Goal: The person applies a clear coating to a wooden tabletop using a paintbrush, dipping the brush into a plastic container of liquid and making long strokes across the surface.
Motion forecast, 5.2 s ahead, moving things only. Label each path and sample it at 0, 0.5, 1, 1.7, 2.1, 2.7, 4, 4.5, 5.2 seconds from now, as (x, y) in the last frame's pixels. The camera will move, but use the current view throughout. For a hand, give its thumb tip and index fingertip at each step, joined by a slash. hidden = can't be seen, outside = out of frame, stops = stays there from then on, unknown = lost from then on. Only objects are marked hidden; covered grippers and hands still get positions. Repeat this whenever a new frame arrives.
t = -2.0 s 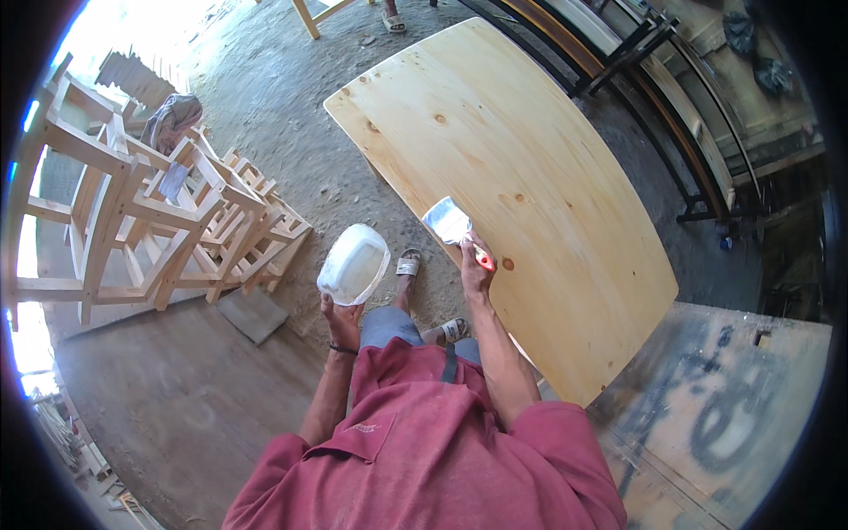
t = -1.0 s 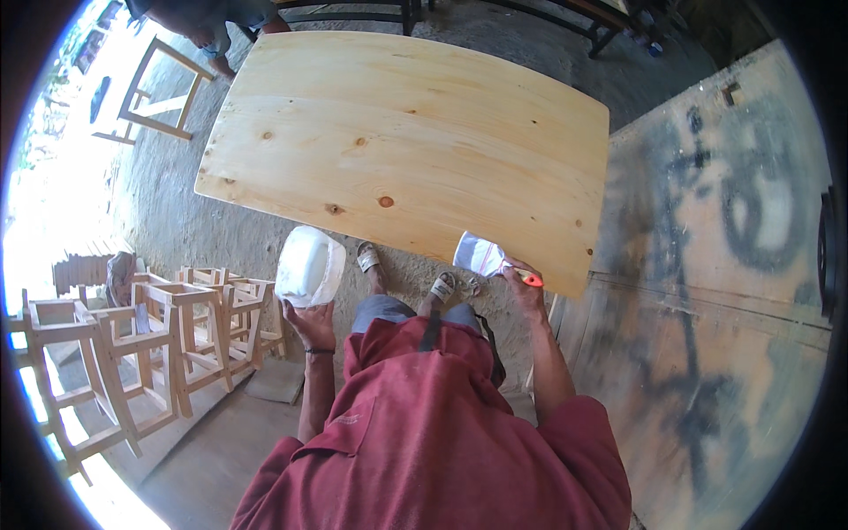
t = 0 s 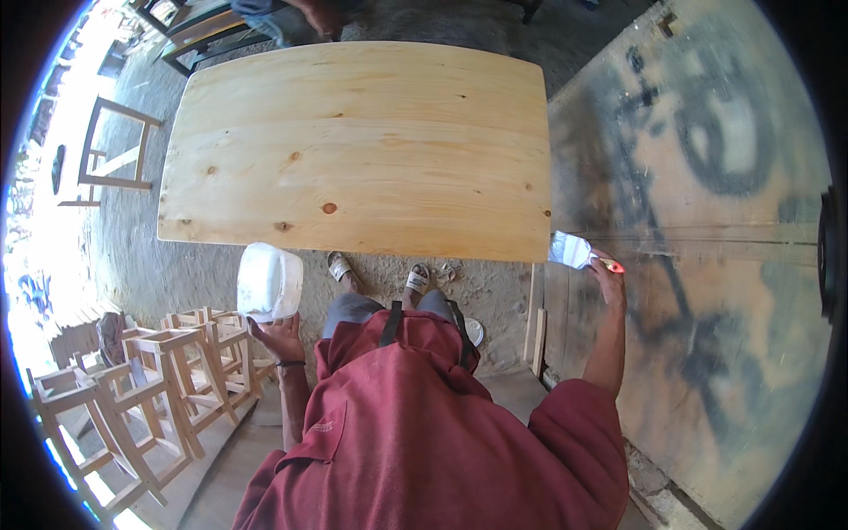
paintbrush with white head and orange-tipped handle: (582, 254) (409, 195) (177, 212) (218, 205) (291, 206) (418, 215) (569, 236) (547, 220) (324, 208)
translucent white plastic container: (269, 284) (246, 297) (210, 311) (204, 305) (219, 307) (277, 304) (281, 290) (271, 288) (210, 293)
left hand: (246, 320)/(255, 304) (231, 333)/(245, 314) (201, 345)/(211, 328) (195, 339)/(207, 324) (209, 343)/(218, 324) (257, 344)/(266, 320) (256, 329)/(263, 308) (245, 325)/(256, 305) (189, 324)/(204, 309)
right hand: (594, 259)/(592, 252) (431, 198)/(429, 189) (180, 210)/(182, 204) (223, 201)/(226, 198) (300, 203)/(302, 199) (432, 215)/(430, 210) (582, 236)/(580, 231) (544, 225)/(546, 215) (306, 227)/(313, 221)

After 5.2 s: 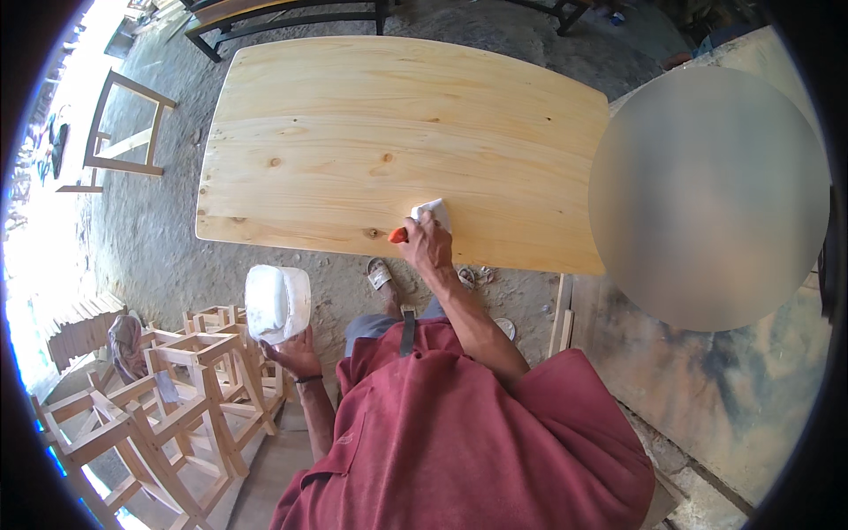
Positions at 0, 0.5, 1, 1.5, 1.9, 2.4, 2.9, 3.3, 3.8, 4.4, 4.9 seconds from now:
paintbrush with white head and orange-tipped handle: (423, 216) (286, 245) (421, 232) (381, 324) (389, 328) (394, 344) (386, 295) (386, 273) (381, 279) (385, 319) (402, 308)
translucent white plastic container: (277, 303) (255, 305) (286, 294) (371, 304) (389, 314) (352, 302) (337, 306) (335, 308) (333, 310) (342, 295) (346, 280)
left hand: (258, 341)/(265, 320) (238, 342)/(244, 321) (270, 338)/(273, 312) (367, 349)/(342, 324) (388, 354)/(359, 331) (347, 351)/(333, 325) (330, 354)/(320, 328) (330, 356)/(321, 329) (330, 358)/(316, 336) (336, 344)/(317, 325) (335, 333)/(318, 309)
right hand: (402, 234)/(410, 228) (298, 254)/(297, 243) (454, 254)/(450, 237) (384, 321)/(387, 309) (392, 333)/(392, 320) (425, 346)/(415, 346) (424, 307)/(421, 291) (424, 279)/(419, 257) (418, 280)/(409, 261) (419, 325)/(412, 320) (434, 321)/(432, 316)

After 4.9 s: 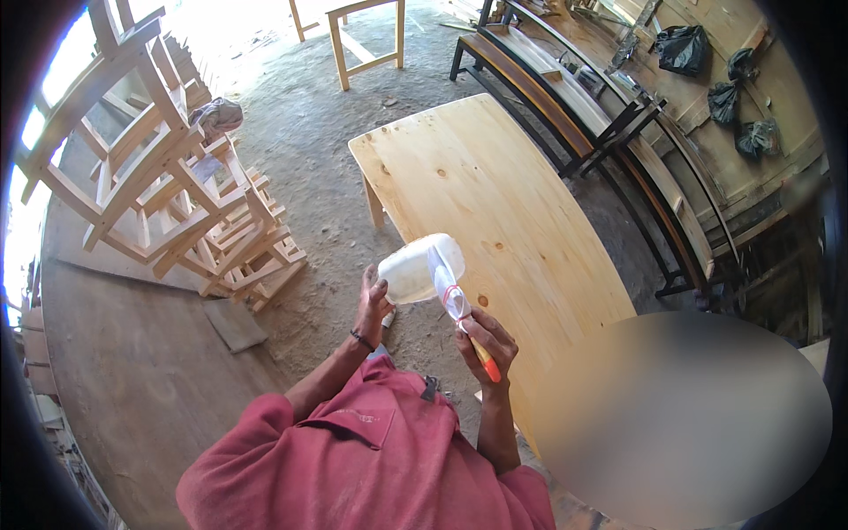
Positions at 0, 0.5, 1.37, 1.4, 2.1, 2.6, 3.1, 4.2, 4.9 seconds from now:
paintbrush with white head and orange-tipped handle: (456, 303) (477, 323) (490, 336) (491, 337) (523, 326) (544, 351) (602, 415) (637, 386) (651, 357)
translucent white plastic container: (419, 269) (439, 283) (452, 292) (453, 293) (485, 285) (513, 301) (541, 338) (488, 368) (496, 381)
left hand: (383, 282)/(374, 266) (404, 293)/(395, 276) (419, 301)/(409, 284) (420, 302)/(410, 285) (458, 284)/(445, 268) (484, 294)/(487, 283) (524, 331)/(528, 320) (479, 390)/(466, 357) (495, 406)/(471, 371)
right hand: (460, 332)/(467, 325) (476, 350)/(486, 341) (490, 363)/(498, 352) (490, 363)/(500, 354) (516, 350)/(524, 344) (549, 383)/(552, 373) (599, 431)/(600, 424) (653, 393)/(638, 394) (656, 355)/(654, 358)

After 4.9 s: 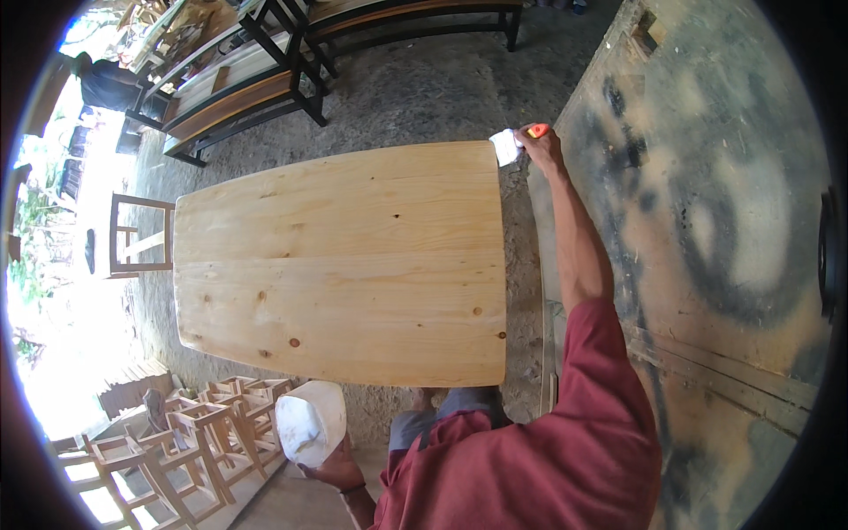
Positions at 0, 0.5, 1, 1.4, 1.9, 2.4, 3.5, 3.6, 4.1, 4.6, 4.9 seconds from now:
paintbrush with white head and orange-tipped handle: (514, 143) (517, 166) (524, 239) (528, 303) (536, 361) (531, 376) (351, 405) (330, 406) (414, 399) (337, 387) (288, 381)
translucent white plastic container: (311, 423) (315, 413) (311, 410) (299, 416) (285, 425) (282, 432) (276, 458) (277, 460) (303, 481) (316, 497) (300, 489)
left hand: (293, 463)/(294, 431) (297, 455)/(302, 421) (293, 451)/(297, 415) (282, 455)/(287, 420) (271, 461)/(279, 430) (271, 464)/(278, 436) (275, 487)/(279, 465) (277, 488)/(280, 467) (306, 509)/(306, 488) (321, 523)/(320, 503) (307, 516)/(306, 497)
right hand: (517, 134)/(521, 138) (514, 157)/(520, 161) (526, 233)/(531, 233) (534, 298)/(538, 297) (541, 358)/(543, 355) (542, 375)/(546, 372) (360, 416)/(365, 404) (340, 420)/(340, 408) (421, 405)/(420, 399) (342, 391)/(343, 384) (287, 382)/(289, 377)

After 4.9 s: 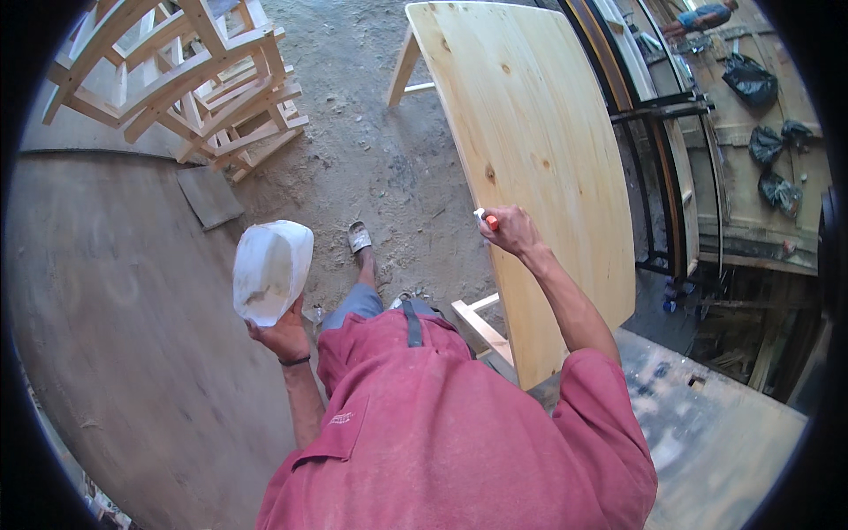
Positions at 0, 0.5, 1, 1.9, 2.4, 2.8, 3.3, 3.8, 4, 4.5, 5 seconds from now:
paintbrush with white head and orange-tipped handle: (484, 220) (449, 113) (424, 50) outside outside outside (552, 7) (580, 25) (587, 42) (605, 95) (628, 175)
translucent white plastic container: (272, 272) (235, 213) (250, 160) (282, 88) (329, 19) outside outside outside outside outside outside
left hand: (240, 315)/(250, 282) (199, 255)/(211, 228) (210, 194)/(224, 178) (235, 104)/(250, 103) (283, 16)/(294, 22) outside outside unknown
right hand: (485, 222)/(490, 221) (447, 107)/(453, 109) (421, 42)/(426, 44) outside outside outside outside/(559, 4) (589, 20)/(590, 25) (596, 39)/(595, 43) (614, 93)/(613, 96) (638, 171)/(636, 174)

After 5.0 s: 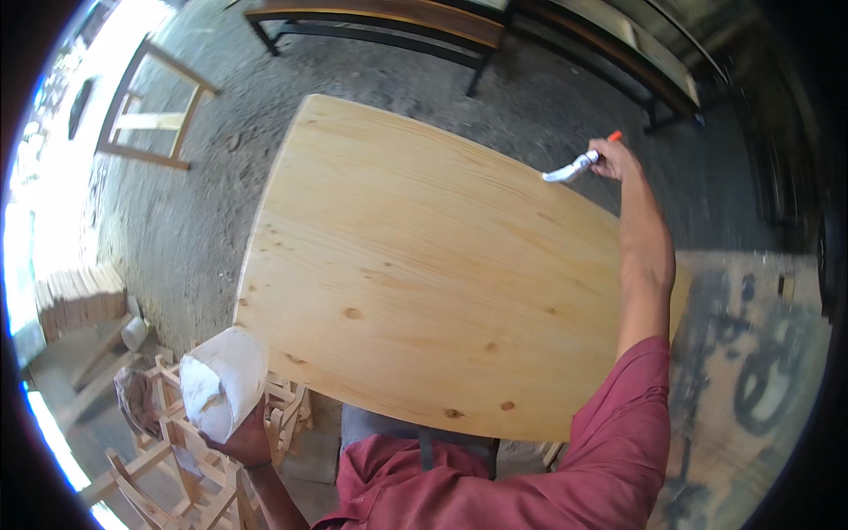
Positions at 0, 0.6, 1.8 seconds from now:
paintbrush with white head and orange-tipped handle: (582, 163) (668, 231) (697, 366)
translucent white plastic container: (224, 383) (363, 402) (462, 467)
left hand: (196, 431)/(203, 390) (400, 413)/(337, 408) (460, 510)/(434, 463)
right hand: (587, 146)/(589, 151) (676, 221)/(677, 225) (702, 382)/(699, 378)

